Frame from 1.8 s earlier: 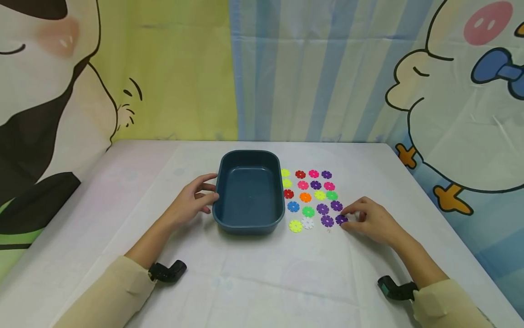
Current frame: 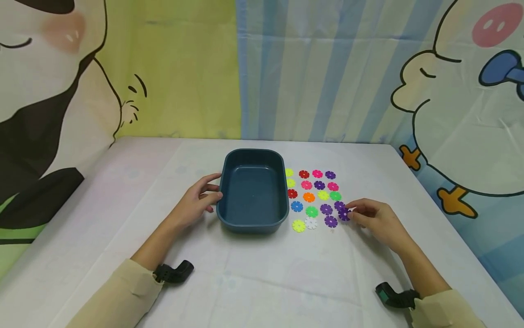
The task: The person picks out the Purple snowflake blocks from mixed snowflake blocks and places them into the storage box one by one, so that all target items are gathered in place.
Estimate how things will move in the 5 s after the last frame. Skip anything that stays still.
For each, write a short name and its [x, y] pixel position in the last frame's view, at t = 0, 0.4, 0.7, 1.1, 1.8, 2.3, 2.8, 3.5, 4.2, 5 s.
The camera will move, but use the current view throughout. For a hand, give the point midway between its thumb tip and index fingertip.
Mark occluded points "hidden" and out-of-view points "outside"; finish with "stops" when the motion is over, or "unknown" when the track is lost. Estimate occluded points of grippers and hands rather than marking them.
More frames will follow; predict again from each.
purple snowflake block: [344, 215] [343, 208] [343, 199] [337, 195] [325, 184] [316, 175] [308, 170] [290, 161] [275, 153] [259, 151]
right hand: [346, 212] [345, 204] [345, 196] [340, 190] [329, 181] [320, 171] [311, 166] [292, 156] [277, 148] [260, 146]

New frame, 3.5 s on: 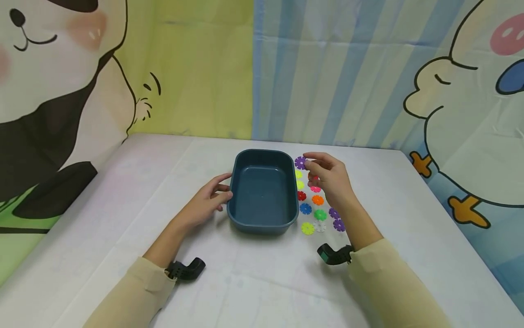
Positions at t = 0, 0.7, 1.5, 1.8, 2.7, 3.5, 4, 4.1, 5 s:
purple snowflake block: [300, 163] [286, 154] [270, 152] [262, 151] [251, 166] [252, 178] [250, 173] stops
right hand: [303, 158] [288, 150] [272, 147] [263, 147] [252, 163] [255, 175] [254, 163] [254, 161] [258, 155]

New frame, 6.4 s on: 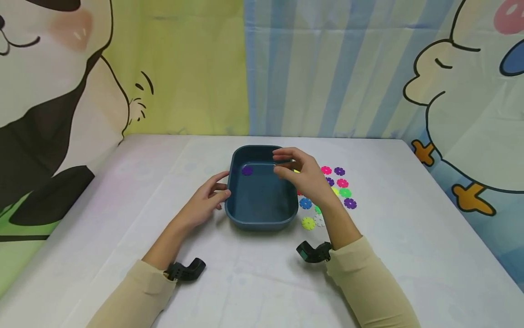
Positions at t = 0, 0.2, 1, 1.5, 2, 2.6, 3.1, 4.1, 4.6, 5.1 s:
purple snowflake block: [350, 203] [350, 203] [350, 203] [350, 203] [350, 203] [350, 203] [350, 203] [352, 204] [353, 197] [356, 176]
right hand: [272, 161] [275, 161] [313, 149] [330, 152] [347, 169] [353, 195] [350, 202] [351, 203] [352, 193] [358, 171]

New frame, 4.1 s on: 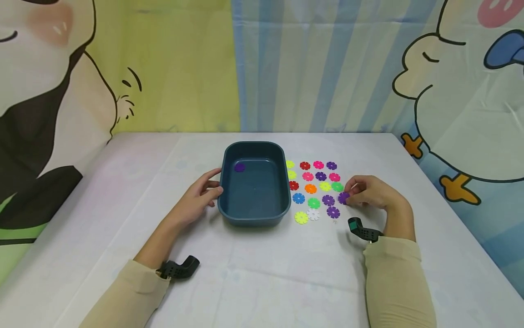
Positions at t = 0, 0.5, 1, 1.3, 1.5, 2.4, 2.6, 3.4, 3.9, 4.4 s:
purple snowflake block: [344, 198] [345, 191] [347, 170] [347, 164] [348, 163] [342, 159] [341, 157] [329, 150] [320, 145] [308, 134]
right hand: [343, 197] [344, 187] [349, 165] [350, 158] [351, 156] [344, 156] [343, 154] [332, 147] [323, 142] [310, 130]

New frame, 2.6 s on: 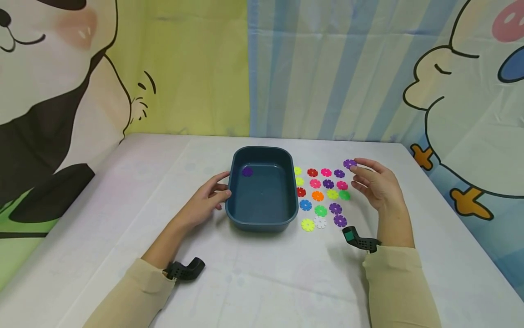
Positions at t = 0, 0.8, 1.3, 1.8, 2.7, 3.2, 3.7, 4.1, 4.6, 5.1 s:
purple snowflake block: [350, 164] [338, 157] [329, 152] [317, 140] [281, 130] [273, 139] [267, 146] [263, 154] [261, 164] [261, 170]
right hand: [352, 161] [341, 154] [332, 149] [320, 136] [282, 129] [274, 137] [268, 144] [262, 153] [260, 163] [263, 168]

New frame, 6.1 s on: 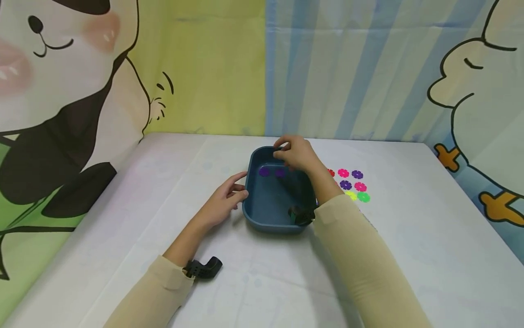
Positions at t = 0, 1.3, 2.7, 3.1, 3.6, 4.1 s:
right hand: [272, 151] [304, 138] [343, 183] [351, 204] [351, 211] [354, 211]

